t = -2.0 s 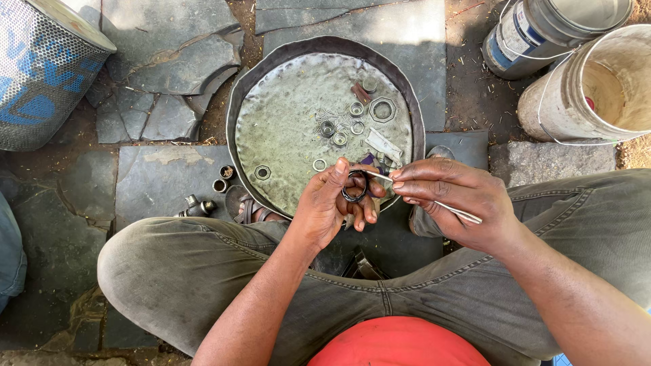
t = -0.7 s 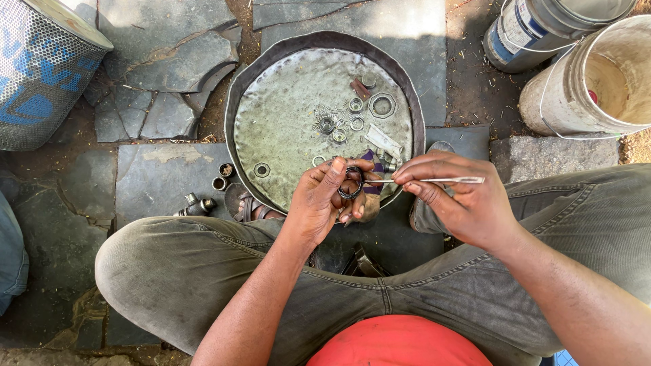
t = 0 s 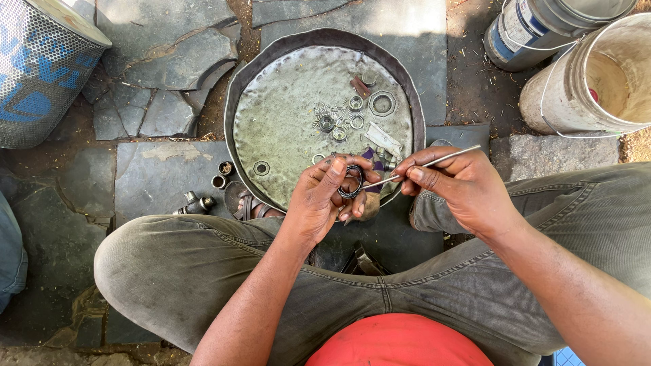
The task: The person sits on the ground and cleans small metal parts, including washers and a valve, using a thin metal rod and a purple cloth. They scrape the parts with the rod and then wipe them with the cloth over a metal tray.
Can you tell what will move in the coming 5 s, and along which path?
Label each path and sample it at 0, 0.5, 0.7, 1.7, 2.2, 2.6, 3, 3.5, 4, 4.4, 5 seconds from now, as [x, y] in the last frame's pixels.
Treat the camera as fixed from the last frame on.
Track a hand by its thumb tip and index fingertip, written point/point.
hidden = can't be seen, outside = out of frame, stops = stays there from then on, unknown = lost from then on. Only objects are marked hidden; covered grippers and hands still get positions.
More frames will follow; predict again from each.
dark metal ring (bearing cup): [350, 181] [349, 180] [351, 178] [336, 165] [339, 171] [359, 181] [368, 179] [366, 180] [343, 179] [348, 184] [352, 186]
thin metal rod: [420, 168] [409, 169] [410, 170] [418, 182] [423, 189] [424, 192] [408, 195] [407, 196] [418, 200] [415, 204] [413, 206]
left hand: [337, 158]/[364, 167] [336, 161]/[365, 163] [337, 161]/[364, 160] [320, 152]/[343, 142] [321, 155]/[349, 150] [359, 183]/[369, 161] [362, 188]/[373, 156] [358, 186]/[370, 149] [319, 158]/[357, 143] [326, 163]/[367, 161] [333, 167]/[369, 167]
right hand: [413, 171]/[402, 170] [409, 171]/[397, 173] [410, 171]/[396, 172] [423, 286]/[387, 267] [414, 196]/[402, 185] [415, 193]/[404, 180] [408, 200]/[389, 185] [407, 201]/[389, 184] [406, 201]/[401, 190] [403, 209]/[395, 196] [399, 210]/[391, 197]

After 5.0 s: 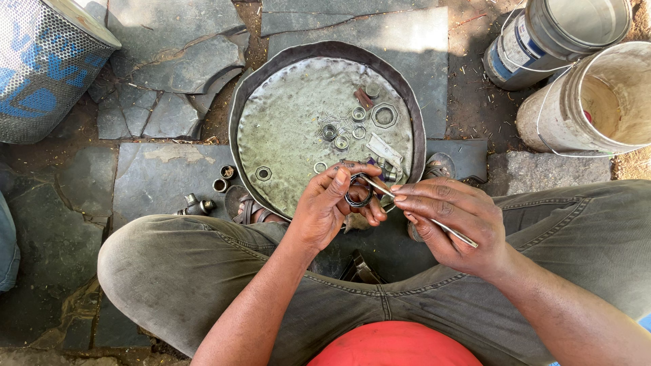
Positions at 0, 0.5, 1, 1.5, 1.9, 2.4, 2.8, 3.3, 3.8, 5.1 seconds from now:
thin metal rod: [419, 210] [420, 213] [419, 216] [420, 222] [419, 223] [444, 204] [417, 206] [412, 203] [430, 205] [425, 210]
left hand: [341, 170]/[375, 172] [346, 171]/[381, 175] [345, 174]/[379, 177] [343, 176]/[379, 182] [345, 176]/[377, 182] [347, 174]/[376, 167] [365, 191]/[383, 165] [354, 188]/[376, 156] [335, 171]/[368, 159] [342, 171]/[372, 176]
right hand: [405, 214]/[399, 201] [406, 216]/[399, 202] [406, 221]/[398, 208] [404, 227]/[397, 216] [406, 228]/[399, 217] [426, 208]/[420, 199] [415, 214]/[399, 194] [410, 211]/[397, 192] [416, 208]/[411, 198] [406, 217]/[403, 205]

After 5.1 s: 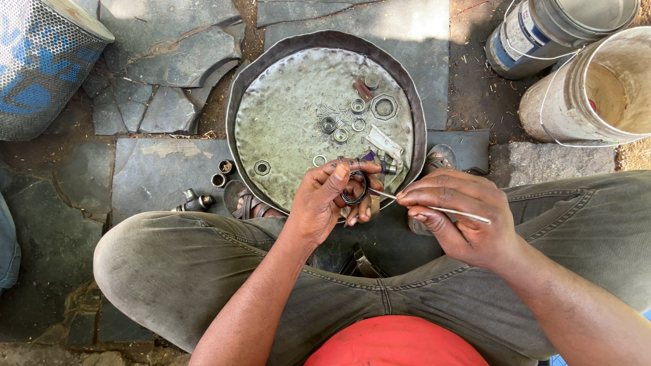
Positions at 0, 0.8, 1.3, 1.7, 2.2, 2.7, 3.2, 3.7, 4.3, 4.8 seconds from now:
dark metal ring (bearing cup): [354, 187] [353, 186] [354, 186] [355, 186] [354, 186] [355, 186] [362, 193] [360, 190] [366, 196] [364, 196]
thin metal rod: [427, 205] [427, 205] [428, 202] [429, 200] [429, 195] [426, 193] [423, 208] [440, 207] [413, 208] [407, 212]
left hand: [342, 165]/[373, 170] [342, 165]/[375, 169] [343, 165]/[374, 169] [345, 166]/[375, 169] [338, 164]/[373, 168] [337, 164]/[374, 170] [348, 169]/[379, 176] [347, 171]/[376, 170] [389, 201]/[371, 188] [385, 199]/[371, 186]
right hand: [408, 213]/[404, 200] [410, 213]/[404, 199] [412, 212]/[404, 201] [416, 206]/[405, 196] [421, 201]/[405, 194] [423, 202]/[405, 194] [410, 215]/[400, 200] [417, 210]/[415, 194] [401, 210]/[393, 194] [394, 221]/[391, 201]

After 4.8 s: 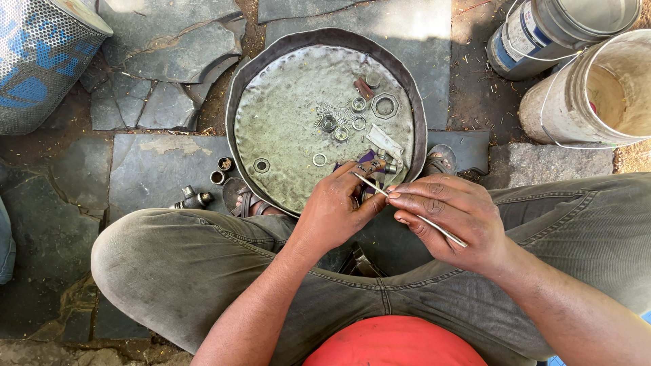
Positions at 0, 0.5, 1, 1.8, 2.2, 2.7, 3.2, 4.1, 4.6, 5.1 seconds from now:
dark metal ring (bearing cup): [364, 193] [336, 172] [267, 190] [273, 148] [297, 170] [274, 151] [255, 148] hidden hidden hidden
thin metal rod: [409, 209] [441, 174] [364, 208] [372, 275] [365, 214] [358, 147] [377, 164] hidden hidden hidden
left hand: [386, 197]/[371, 183] [349, 160]/[353, 144] [260, 177]/[278, 146] [261, 130]/[275, 124] [300, 159]/[293, 144] [291, 139]/[285, 127] [267, 141]/[255, 127] unknown
right hand: [396, 218]/[393, 199] [433, 176]/[429, 165] [399, 173]/[387, 153] [370, 335]/[373, 327] [392, 209]/[394, 205] [380, 150]/[379, 145] [393, 166]/[393, 164] [355, 180]/[354, 174] [373, 164]/[379, 155] [369, 180]/[376, 166]

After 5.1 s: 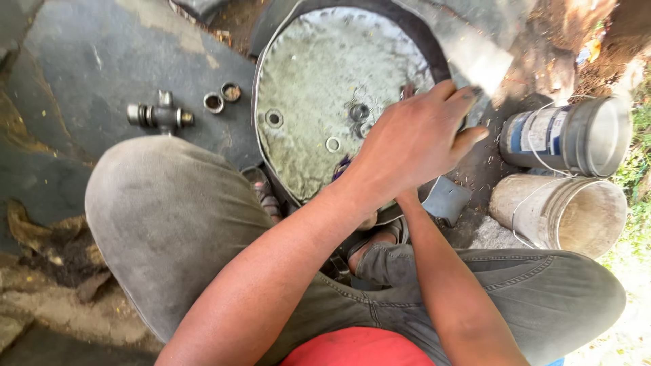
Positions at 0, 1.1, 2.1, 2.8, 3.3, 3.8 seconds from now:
dark metal ring (bearing cup): hidden [487, 155] [477, 174] [472, 180] [470, 180] [476, 176]
left hand: [481, 135]/[468, 95] [507, 173]/[517, 127] [498, 197]/[478, 168] [492, 201]/[469, 174] [491, 207]/[469, 182] [490, 205]/[471, 189]
right hand: [375, 174]/[385, 162] [460, 163]/[463, 153] [498, 167]/[512, 146] [489, 171]/[503, 149] [486, 172]/[493, 154] [497, 169]/[486, 158]

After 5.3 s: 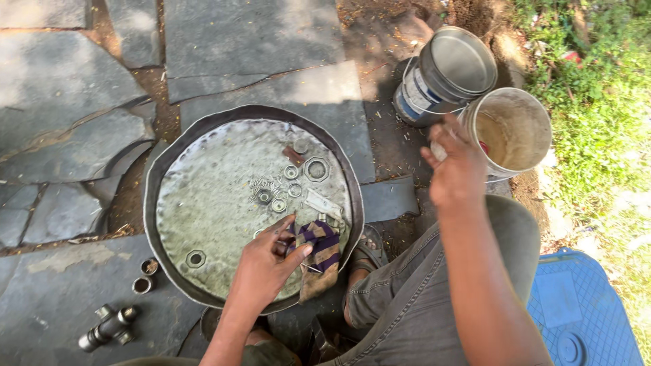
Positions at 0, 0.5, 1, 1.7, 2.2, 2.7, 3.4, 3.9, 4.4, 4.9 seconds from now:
dark metal ring (bearing cup): [284, 244] [285, 245] [257, 214] [251, 228] [236, 235] [236, 244] [269, 222] [304, 232] [292, 229] [301, 235]
purple and tan striped cloth: [318, 254] [318, 254] [318, 254] [314, 265] [307, 275] [302, 289] [293, 221] [286, 212] [297, 208] [268, 220]
left hand: [310, 249]/[292, 215] [308, 249]/[292, 214] [276, 209]/[269, 192] [272, 222]/[265, 202] [253, 228]/[256, 208] [232, 225]/[248, 213] [244, 198]/[284, 210] [310, 218]/[326, 207] [278, 205]/[303, 215] [280, 207]/[316, 222]
right hand: [434, 134]/[445, 115] [463, 127]/[448, 114] [324, 198]/[319, 189] [319, 260]/[304, 243] [317, 260]/[321, 250] [349, 232]/[340, 204] [337, 205]/[327, 192] [337, 215]/[330, 202] [353, 195]/[346, 183] [326, 229]/[323, 218]

